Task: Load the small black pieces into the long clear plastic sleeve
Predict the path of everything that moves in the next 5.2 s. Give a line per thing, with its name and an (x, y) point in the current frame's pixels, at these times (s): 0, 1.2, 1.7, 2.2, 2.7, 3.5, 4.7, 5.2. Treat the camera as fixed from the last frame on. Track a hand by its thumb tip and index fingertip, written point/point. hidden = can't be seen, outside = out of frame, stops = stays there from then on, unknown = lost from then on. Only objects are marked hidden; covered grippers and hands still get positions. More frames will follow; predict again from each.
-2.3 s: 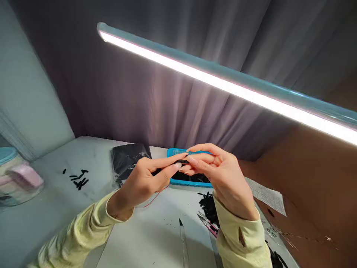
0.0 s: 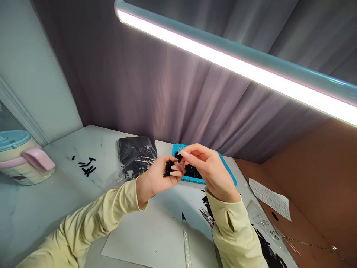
handful of small black pieces: hidden (167, 155) (164, 160) (165, 162) (165, 167) (176, 164) (177, 177) (173, 174)
small black piece: (178, 156) (188, 156) (189, 161) (194, 160) (190, 157) (194, 151) hidden hidden
right hand: (183, 153)/(182, 156) (190, 149)/(188, 152) (192, 161)/(185, 154) (197, 158)/(214, 122) (197, 153)/(198, 132) (198, 152)/(195, 149) (184, 169)/(185, 171) (195, 165)/(191, 169)

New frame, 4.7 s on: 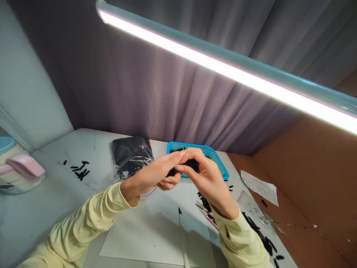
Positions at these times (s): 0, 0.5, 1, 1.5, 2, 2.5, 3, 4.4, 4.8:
handful of small black pieces: (172, 172) (168, 169) (170, 171) (164, 160) (159, 210) (160, 216) (160, 205) (158, 201) (157, 201)
small black piece: hidden (181, 162) (185, 160) hidden hidden hidden (173, 199) stops
left hand: (187, 151)/(182, 168) (183, 156)/(190, 151) (184, 154)/(192, 148) (178, 146)/(187, 145) (165, 185)/(177, 200) (170, 190)/(173, 216) (172, 194)/(176, 202) (171, 198)/(171, 199) (169, 200)/(171, 199)
right hand: (178, 164)/(179, 166) (188, 160)/(184, 164) (187, 157)/(184, 176) (191, 152)/(191, 158) (179, 202)/(176, 204) (166, 206)/(167, 211) (177, 194)/(175, 200) (177, 200)/(177, 198) (177, 201)/(175, 199)

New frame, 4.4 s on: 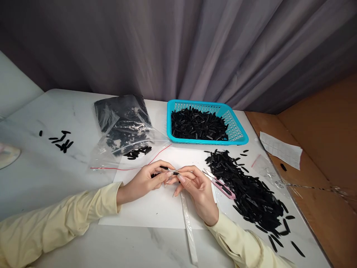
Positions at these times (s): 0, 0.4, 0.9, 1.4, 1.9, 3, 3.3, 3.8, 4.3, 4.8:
small black piece: (175, 173) (176, 173) (175, 175) (177, 171) (184, 167) hidden hidden hidden hidden hidden
small black piece: hidden hidden hidden hidden hidden hidden (175, 167) (169, 171) stops
left hand: (172, 172)/(173, 171) (170, 174)/(173, 171) (167, 176)/(173, 176) (166, 177)/(173, 171) (164, 175)/(172, 172) (167, 178)/(166, 148) (163, 168)/(171, 161) (166, 169)/(157, 181) (164, 170)/(158, 183) (161, 160)/(161, 174)
right hand: (180, 176)/(180, 172) (179, 177)/(177, 173) (178, 178)/(178, 174) (182, 173)/(182, 171) (189, 168)/(187, 174) (167, 171)/(161, 174) (177, 161)/(178, 166) (172, 167)/(175, 174) (173, 169)/(171, 176) (173, 169)/(173, 169)

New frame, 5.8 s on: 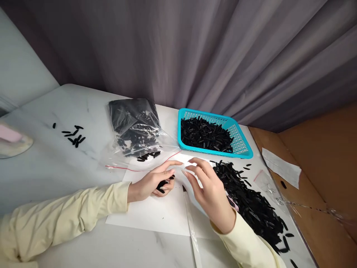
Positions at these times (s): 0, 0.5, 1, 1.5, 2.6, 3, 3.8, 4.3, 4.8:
handful of small black pieces: (163, 185) (161, 191) (161, 187) (165, 190) (164, 199) (162, 198) hidden hidden (161, 199)
small black piece: hidden (173, 186) (185, 177) (181, 181) (178, 183) (177, 182) (178, 186) (179, 184) (182, 186)
left hand: (176, 168)/(182, 164) (179, 177)/(188, 175) (178, 174)/(188, 178) (181, 173)/(169, 187) (176, 184)/(169, 197) (176, 183)/(166, 194) (171, 188)/(162, 198) (171, 188)/(159, 198) (176, 184)/(158, 192)
right hand: (188, 171)/(184, 169) (179, 188)/(170, 189) (192, 179)/(185, 184) (188, 179)/(185, 188) (182, 173)/(174, 181) (182, 185)/(176, 180) (187, 185)/(176, 185) (182, 190)/(177, 181) (182, 193)/(178, 179)

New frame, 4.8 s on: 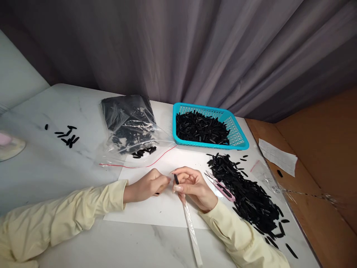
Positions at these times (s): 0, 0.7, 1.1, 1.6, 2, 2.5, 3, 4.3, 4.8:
handful of small black pieces: (157, 194) (154, 181) (153, 183) (154, 182) (160, 185) (160, 181) (158, 180) (154, 176) (152, 183)
left hand: (171, 178)/(154, 187) (167, 156)/(172, 176) (170, 154)/(160, 178) (169, 158)/(174, 182) (175, 168)/(168, 191) (173, 167)/(164, 186) (171, 166)/(162, 186) (165, 156)/(169, 171) (166, 158)/(165, 173)
right hand: (177, 186)/(173, 173) (166, 177)/(155, 177) (158, 181)/(157, 189) (174, 170)/(174, 170) (174, 171)/(177, 174) (177, 167)/(175, 174) (176, 168)/(176, 165) (165, 174)/(160, 176) (151, 183)/(155, 186)

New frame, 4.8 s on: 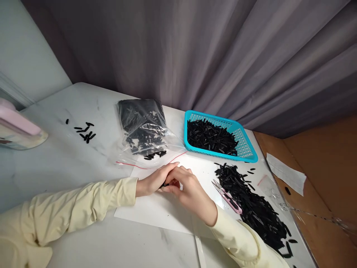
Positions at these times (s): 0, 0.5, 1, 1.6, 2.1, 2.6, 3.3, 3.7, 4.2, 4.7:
handful of small black pieces: (164, 185) (170, 186) (172, 184) (173, 182) (173, 181) (173, 182) (169, 179) (166, 179) (166, 183) (169, 186)
small black piece: hidden (183, 179) (182, 175) (187, 172) (185, 175) (185, 178) (195, 169) hidden hidden hidden
small black piece: hidden hidden hidden hidden hidden hidden hidden hidden (173, 183) (183, 182)
left hand: (179, 163)/(177, 177) (185, 169)/(181, 190) (186, 167)/(175, 187) (187, 168)/(172, 187) (187, 170)/(173, 186) (188, 171)/(171, 185) (182, 163)/(176, 181) (179, 159)/(185, 177) (183, 164)/(185, 183) (186, 176)/(191, 169)
right hand: (163, 186)/(167, 189) (185, 172)/(188, 178) (185, 175)/(184, 175) (191, 170)/(192, 176) (190, 170)/(186, 178) (188, 172)/(185, 184) (202, 168)/(197, 175) (185, 166)/(182, 167) (179, 180)/(178, 184) (187, 183)/(185, 185)

